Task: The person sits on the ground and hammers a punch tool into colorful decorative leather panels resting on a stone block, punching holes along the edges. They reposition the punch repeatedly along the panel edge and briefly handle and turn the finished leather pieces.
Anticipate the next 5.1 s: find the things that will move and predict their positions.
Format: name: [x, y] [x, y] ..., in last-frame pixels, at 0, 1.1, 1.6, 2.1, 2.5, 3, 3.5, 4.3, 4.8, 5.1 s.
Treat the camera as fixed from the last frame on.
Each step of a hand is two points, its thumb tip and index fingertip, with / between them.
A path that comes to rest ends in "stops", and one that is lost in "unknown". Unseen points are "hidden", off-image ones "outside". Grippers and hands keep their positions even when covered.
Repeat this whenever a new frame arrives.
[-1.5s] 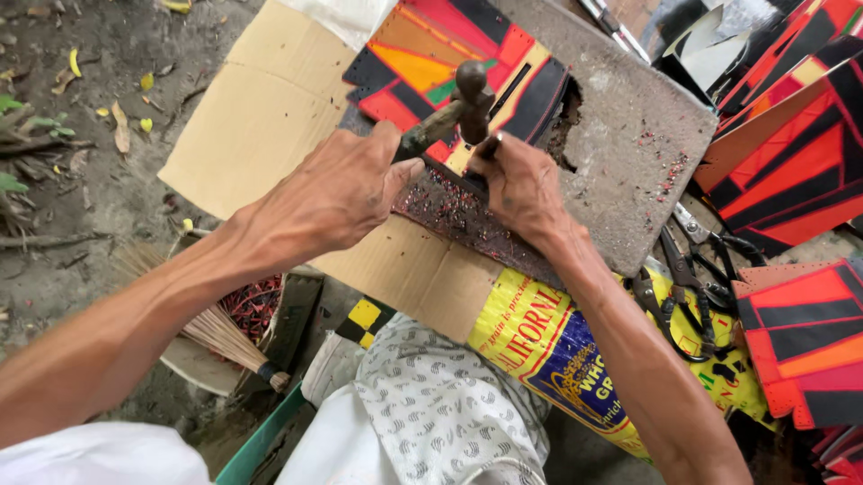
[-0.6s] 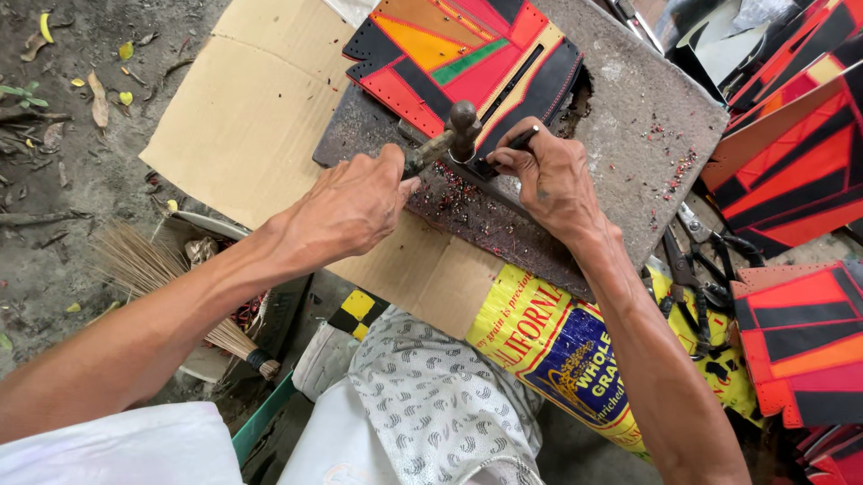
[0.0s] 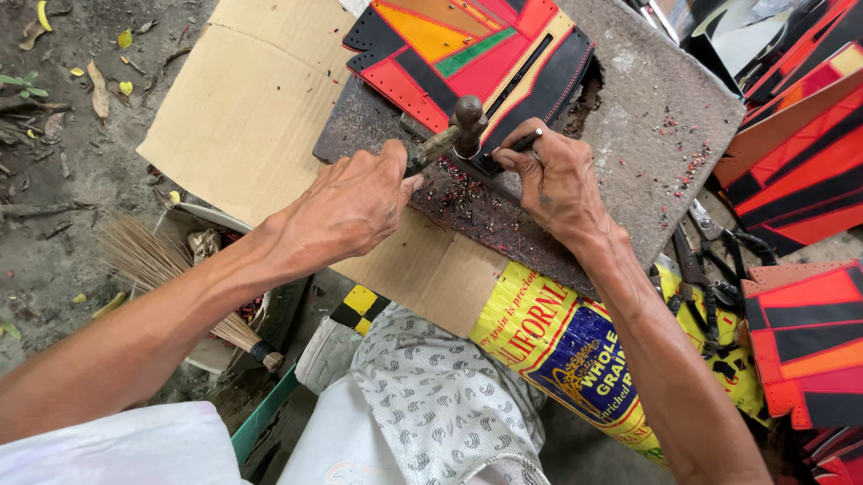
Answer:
ball-peen hammer: [440, 143] [534, 101] [480, 137] [500, 133] [536, 129] [438, 136] [351, 9] [420, 20] [525, 99] [540, 124]
metal hole punch: [522, 143] [510, 142] [504, 145] [502, 140] [499, 139] [526, 131] [532, 167] [596, 169] outside outside
patchwork leather panel with green stripe: [468, 57] [468, 57] [468, 57] [468, 57] [468, 57] [468, 57] [468, 57] [542, 81] [824, 359] [819, 357]
left hand: [413, 182]/[382, 179] [480, 147]/[439, 127] [446, 165]/[408, 148] [452, 156]/[416, 135] [479, 127]/[449, 123] [411, 166]/[378, 158] [364, 52]/[340, 48] [392, 77]/[389, 75] [461, 141]/[468, 142] [470, 148]/[467, 125]
right hand: [509, 147]/[511, 149] [499, 148]/[505, 148] [498, 147]/[503, 135] [490, 143]/[500, 137] [485, 150]/[492, 146] [540, 112]/[535, 128] [527, 167]/[524, 147] [592, 169]/[605, 148] outside outside

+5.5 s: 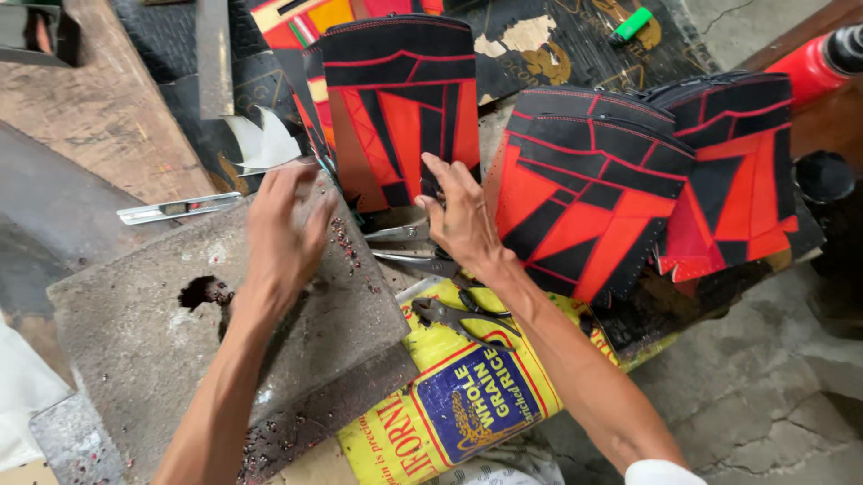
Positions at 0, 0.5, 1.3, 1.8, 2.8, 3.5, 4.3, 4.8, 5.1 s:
ball-peen hammer: [227, 318] [227, 318] [227, 318] [227, 318] [227, 318] [238, 317] [248, 316] [120, 334] [126, 315]
metal hole punch: hidden hidden hidden hidden [674, 188] [436, 248] [445, 247] [450, 246] [398, 241]
patchwork leather panel with green stripe: [591, 195] [591, 195] [591, 195] [581, 191] [540, 188] [564, 203] stops
patchwork leather panel with white stripe: [402, 115] [398, 109] [407, 281] [331, 337] [353, 320] [308, 320] [278, 221] [335, 289] [262, 308]
left hand: [330, 197]/[314, 166] [370, 80]/[347, 59] [304, 315]/[296, 273] [292, 360]/[279, 336] [316, 336]/[307, 318] [267, 347]/[252, 319] [223, 358]/[214, 355] [214, 372]/[203, 380] [208, 356]/[177, 360]
right hand: [425, 199]/[428, 156] [408, 211]/[407, 156] [467, 272]/[467, 246] [588, 197]/[592, 205] [618, 183]/[645, 170] [399, 270]/[400, 237] [371, 213]/[379, 139] [428, 250]/[425, 237] [387, 260]/[384, 248]

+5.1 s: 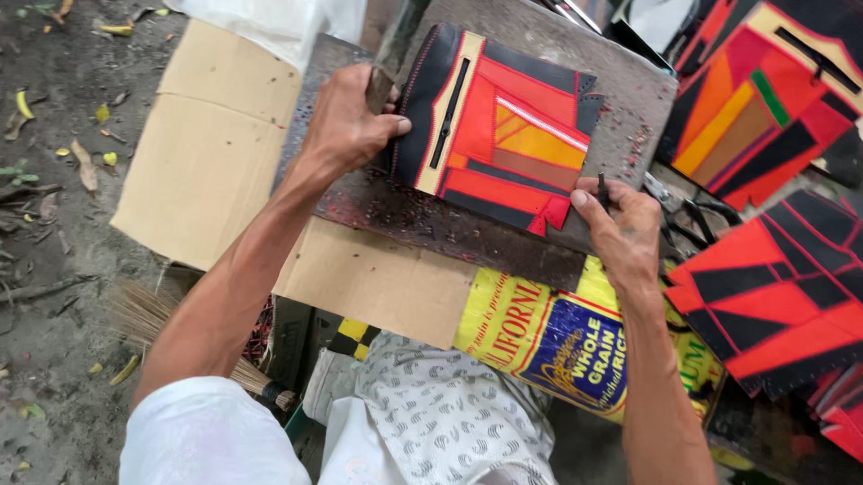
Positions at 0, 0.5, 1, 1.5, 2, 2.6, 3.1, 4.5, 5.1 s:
ball-peen hammer: [401, 34] [407, 41] [400, 47] [433, 82] [444, 92] [443, 94] [440, 96] [324, 61] [384, 63]
metal hole punch: [601, 193] [609, 177] [604, 185] [606, 175] [612, 177] [494, 144] [478, 132] [440, 129] [436, 124]
patchwork leather panel with white stripe: [496, 132] [500, 126] [505, 133] [506, 121] [510, 122] [502, 111] [503, 113] [475, 121] [475, 121]
left hand: [405, 124]/[384, 103] [415, 110]/[391, 92] [454, 75]/[432, 62] [417, 153]/[422, 124] [415, 148]/[429, 124] [418, 146]/[428, 124] [408, 147]/[432, 134] [346, 125]/[308, 114] [384, 130]/[355, 130]
right hand: [579, 196]/[581, 187] [561, 188]/[601, 172] [555, 192]/[597, 183] [559, 178]/[600, 174] [573, 174]/[607, 174] [482, 146]/[488, 144] [448, 139]/[463, 136] [416, 136]/[430, 140] [421, 135]/[428, 137]

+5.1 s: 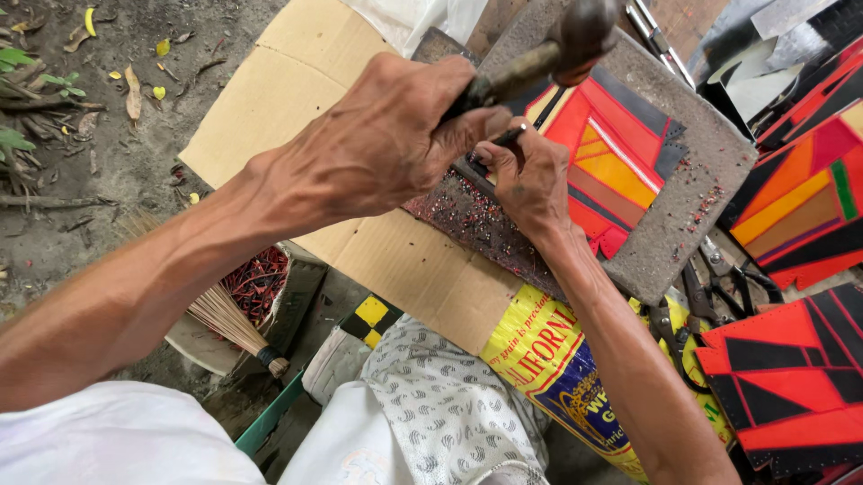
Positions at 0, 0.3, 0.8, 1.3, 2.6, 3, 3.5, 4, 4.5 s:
ball-peen hammer: [520, 73] [539, 66] [528, 56] [487, 90] [454, 111] [466, 108] [495, 113] [526, 32] [442, 125]
metal hole punch: [507, 137] [502, 138] [492, 135] [485, 134] [509, 136] [511, 135] [502, 146] [496, 138] [497, 136]
left hand: [484, 134]/[449, 126] [507, 111]/[466, 102] [492, 114]/[448, 95] [467, 121]/[422, 115] [428, 149]/[382, 143] [436, 149]/[396, 139] [474, 146]/[427, 131] [473, 84]/[442, 69] [423, 161]/[386, 160]
right hand: [490, 144]/[495, 148] [486, 144]/[486, 143] [476, 140]/[481, 147] [469, 142]/[478, 143] [499, 147]/[496, 147] [497, 144]/[490, 135] [485, 148]/[493, 146] [484, 150]/[494, 153] [491, 152]/[492, 147]

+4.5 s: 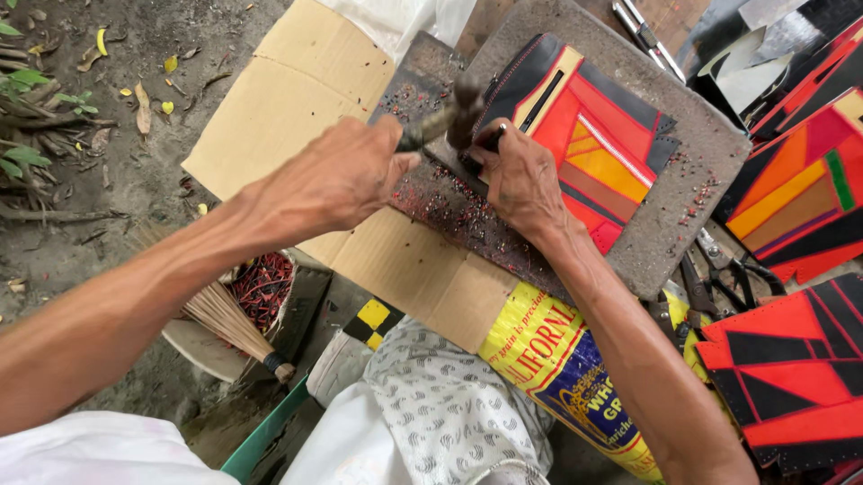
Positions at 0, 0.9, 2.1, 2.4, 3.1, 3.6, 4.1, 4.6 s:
ball-peen hammer: [434, 127] [445, 137] [491, 126] [461, 34] [464, 153] [466, 154] [466, 154] [514, 103]
metal hole punch: [491, 136] [527, 152] [506, 153] [499, 148] [550, 137] [532, 158] [520, 164] [525, 162]
left hand: [416, 162]/[381, 163] [428, 167]/[395, 164] [473, 152]/[438, 139] [475, 103]/[455, 78] [438, 181]/[407, 176] [444, 189]/[412, 182] [446, 184]/[414, 179] [481, 154]/[442, 140]
right hand: [486, 152]/[486, 147] [511, 151]/[512, 157] [486, 156]/[500, 153] [481, 159]/[495, 156] [530, 132]/[532, 143] [516, 157]/[516, 160] [504, 166]/[513, 167] [505, 163]/[511, 165]

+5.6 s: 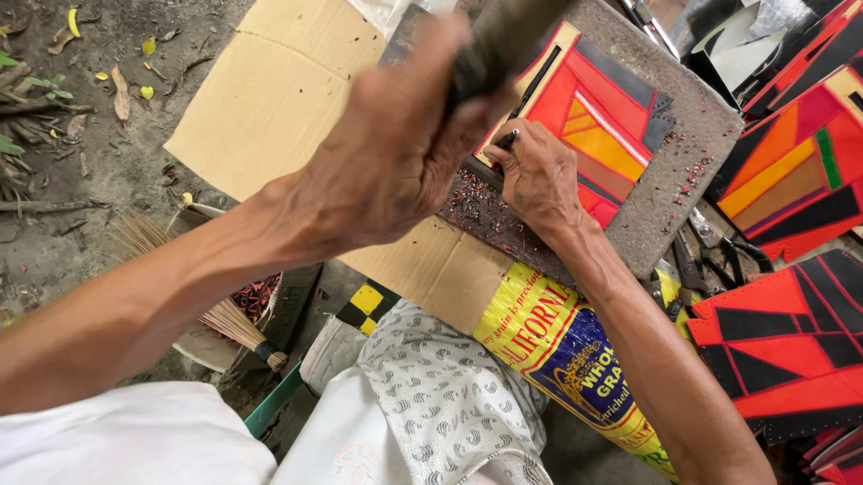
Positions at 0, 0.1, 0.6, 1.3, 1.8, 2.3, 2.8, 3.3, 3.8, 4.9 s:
ball-peen hammer: [510, 34] [486, 116] [457, 137] [455, 144] [436, 143] [472, 145] [466, 135] [429, 98] [435, 100] [511, 87]
metal hole punch: [506, 141] [503, 144] [570, 144] [548, 151] [566, 157] [566, 159] [535, 159] [535, 154] [525, 152] [517, 149]
left hand: [493, 87]/[473, 70] [466, 150]/[427, 139] [434, 167]/[401, 160] [435, 178]/[400, 171] [416, 174]/[389, 169] [441, 170]/[415, 158] [448, 163]/[413, 159] [405, 136]/[365, 140] [412, 138]/[373, 142] [476, 144]/[438, 136]
right hand: [491, 146]/[498, 140] [491, 148]/[498, 134] [560, 134]/[553, 142] [538, 146]/[534, 151] [566, 148]/[557, 154] [560, 151]/[551, 157] [525, 155]/[521, 160] [520, 153]/[519, 157] [518, 156]/[513, 165] [501, 159]/[510, 152]

